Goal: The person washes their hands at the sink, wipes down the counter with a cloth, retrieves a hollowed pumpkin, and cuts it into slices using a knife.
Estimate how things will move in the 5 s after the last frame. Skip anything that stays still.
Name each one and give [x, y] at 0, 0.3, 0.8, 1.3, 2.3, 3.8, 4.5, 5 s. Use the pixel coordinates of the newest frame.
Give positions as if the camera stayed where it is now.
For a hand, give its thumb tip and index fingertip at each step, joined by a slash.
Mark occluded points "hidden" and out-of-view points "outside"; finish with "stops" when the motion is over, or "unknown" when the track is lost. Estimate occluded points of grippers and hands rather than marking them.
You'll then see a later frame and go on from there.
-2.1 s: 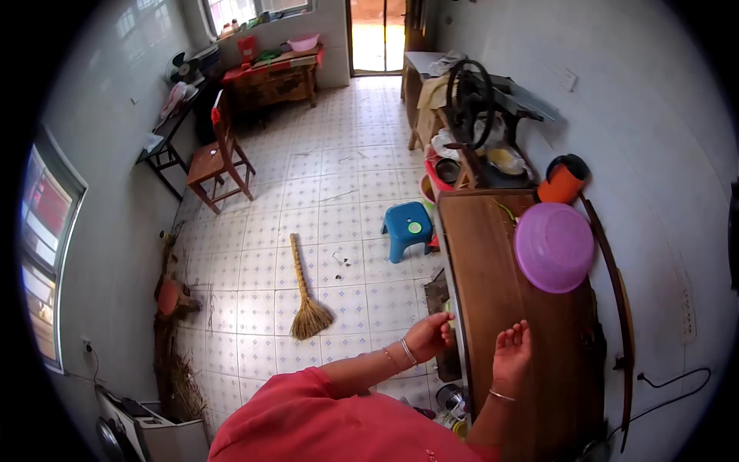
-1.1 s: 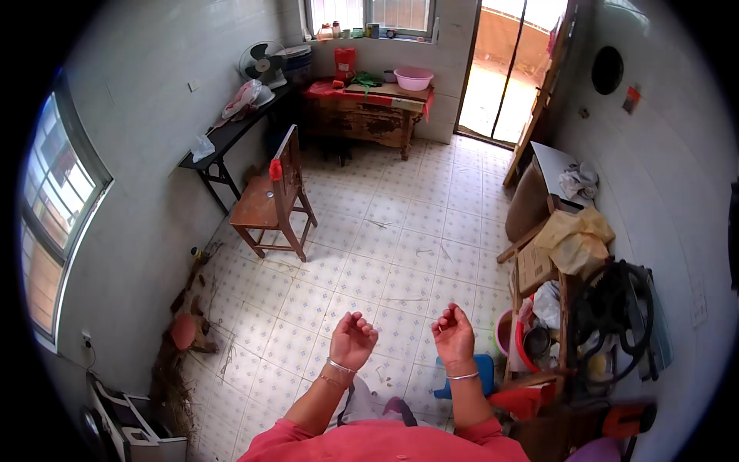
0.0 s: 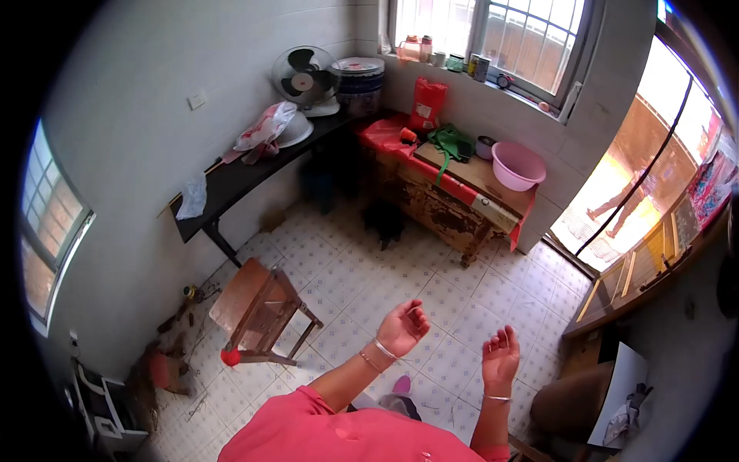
left hand: [410, 301]/[416, 304] [391, 231]/[395, 231] [434, 146]/[437, 147] [463, 123]/[465, 123] [489, 136]/[492, 136] [618, 435]/[619, 437] outside outside
right hand: [514, 334]/[509, 328] [474, 229]/[466, 225] [498, 152]/[493, 150] [512, 138]/[510, 137] [506, 142]/[506, 141] outside outside outside

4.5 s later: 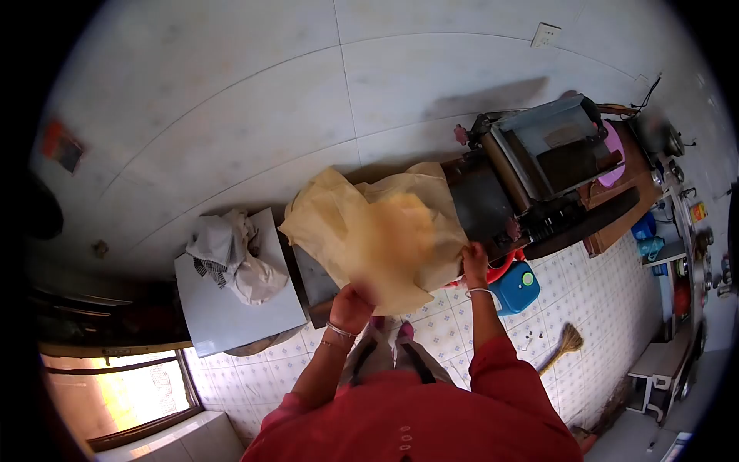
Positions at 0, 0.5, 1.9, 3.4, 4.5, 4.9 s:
hollowed yellow pumpkin: hidden [385, 220] [408, 253] outside outside hidden
tan cover cloth: [372, 237] [324, 210] [314, 276] stops
left hand: [355, 280]/[360, 280] [291, 250]/[296, 238] [366, 253]/[364, 233] unknown
right hand: [459, 249]/[461, 243] [307, 285]/[302, 276] [438, 231]/[408, 226] outside outside outside

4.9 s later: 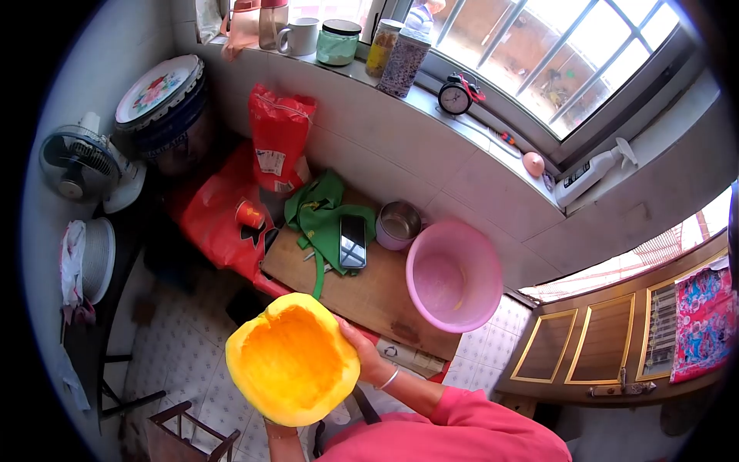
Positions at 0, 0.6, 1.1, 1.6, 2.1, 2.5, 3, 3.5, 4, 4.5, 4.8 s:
hollowed yellow pumpkin: [292, 359] [293, 344] [287, 342] [294, 337] [294, 346] [289, 351] [266, 405] outside hidden hidden hidden
right hand: [340, 322]/[318, 315] [343, 311]/[323, 307] [336, 308]/[315, 303] [344, 299]/[323, 293] [340, 305]/[318, 298] unknown

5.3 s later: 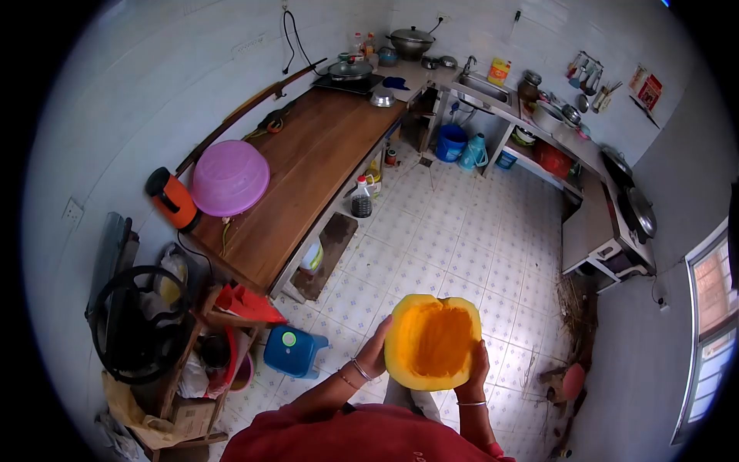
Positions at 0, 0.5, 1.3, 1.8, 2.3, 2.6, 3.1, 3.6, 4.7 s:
hollowed yellow pumpkin: [433, 342] [378, 171] [322, 134] [326, 129] [329, 132] [324, 134] [329, 138] stops
left hand: [389, 316]/[414, 317] [342, 156]/[357, 157] [304, 123]/[305, 127] [319, 117]/[313, 125] [324, 125]/[319, 135] [322, 129]/[317, 138] [288, 158]/[288, 161] [256, 171]/[257, 167] [216, 226]/[217, 222]
right hand: [484, 341]/[468, 329] [408, 137]/[394, 139] [330, 111]/[325, 116] [325, 112]/[320, 115] [323, 114]/[319, 115] [316, 116]/[311, 118] [278, 120]/[272, 123] [265, 128]/[259, 132] [152, 199]/[145, 202]

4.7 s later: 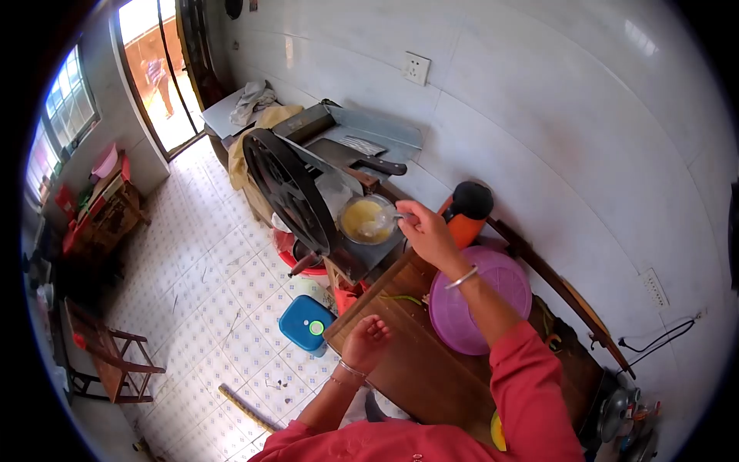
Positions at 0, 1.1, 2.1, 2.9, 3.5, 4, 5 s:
hollowed yellow pumpkin: [498, 431] hidden [513, 419] [532, 414] [535, 415] [549, 417] [555, 411]
wooden-handled cleaver: [326, 163] [342, 169] [619, 419] [576, 418] [561, 418] [555, 416] [556, 405]
left hand: [369, 318]/[375, 319] [379, 168]/[402, 165] [505, 426]/[498, 409] [544, 421]/[533, 399] [546, 425]/[538, 404] [561, 425]/[560, 404] [570, 418]/[575, 398]
right hand: [400, 221]/[398, 207] [431, 177]/[433, 179] [578, 455]/[589, 444] [564, 449]/[566, 450] [564, 449]/[569, 441] [560, 447]/[562, 442] [564, 433]/[564, 430]

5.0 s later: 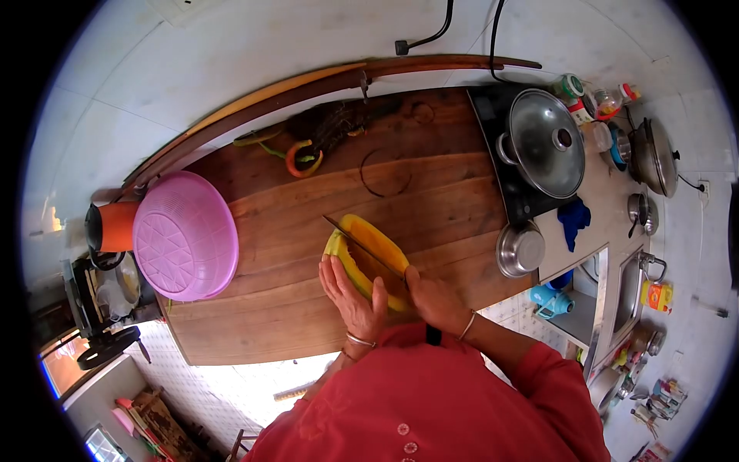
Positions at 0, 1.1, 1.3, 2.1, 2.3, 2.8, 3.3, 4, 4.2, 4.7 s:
hollowed yellow pumpkin: [367, 261] [387, 275] [375, 274] [379, 297] [388, 305] [389, 299] [359, 305] [375, 313] stops
wooden-handled cleaver: [365, 247] [385, 259] [373, 260] [378, 277] [385, 287] [389, 284] [384, 276] [388, 280] [392, 308] [378, 316]
left hand: [376, 279]/[335, 257] [385, 291]/[351, 264] [366, 290]/[328, 268] [359, 310]/[328, 289] [364, 309]/[344, 292] [355, 306]/[341, 287] [324, 304]/[317, 280] [343, 312]/[330, 294] [345, 317]/[330, 299] [346, 316]/[332, 302]
right hand: [414, 288]/[413, 280] [424, 295]/[427, 286] [420, 291]/[420, 284] [428, 304]/[425, 294] [437, 314]/[434, 304] [440, 307]/[439, 299] [430, 293]/[430, 288] [432, 310]/[432, 301] [439, 336]/[439, 326] [435, 350]/[433, 340]

